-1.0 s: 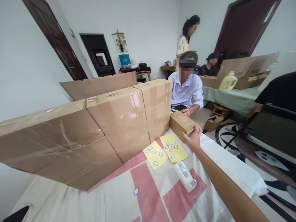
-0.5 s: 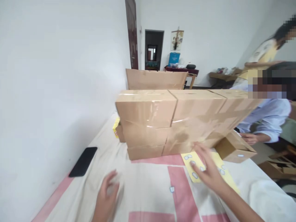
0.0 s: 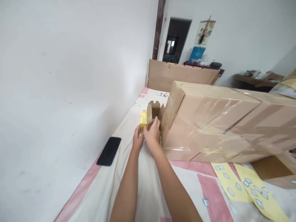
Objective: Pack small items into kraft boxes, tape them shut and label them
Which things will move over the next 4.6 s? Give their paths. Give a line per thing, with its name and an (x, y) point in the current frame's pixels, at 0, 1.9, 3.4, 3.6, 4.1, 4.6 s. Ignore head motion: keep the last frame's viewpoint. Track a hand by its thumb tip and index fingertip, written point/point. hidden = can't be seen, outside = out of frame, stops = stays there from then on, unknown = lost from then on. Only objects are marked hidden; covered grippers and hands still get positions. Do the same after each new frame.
long kraft box with flaps: (155, 115) outside outside outside outside outside
small yellow carton: (143, 120) hidden outside outside outside hidden
right hand: (146, 127)/(153, 119) outside outside outside outside outside

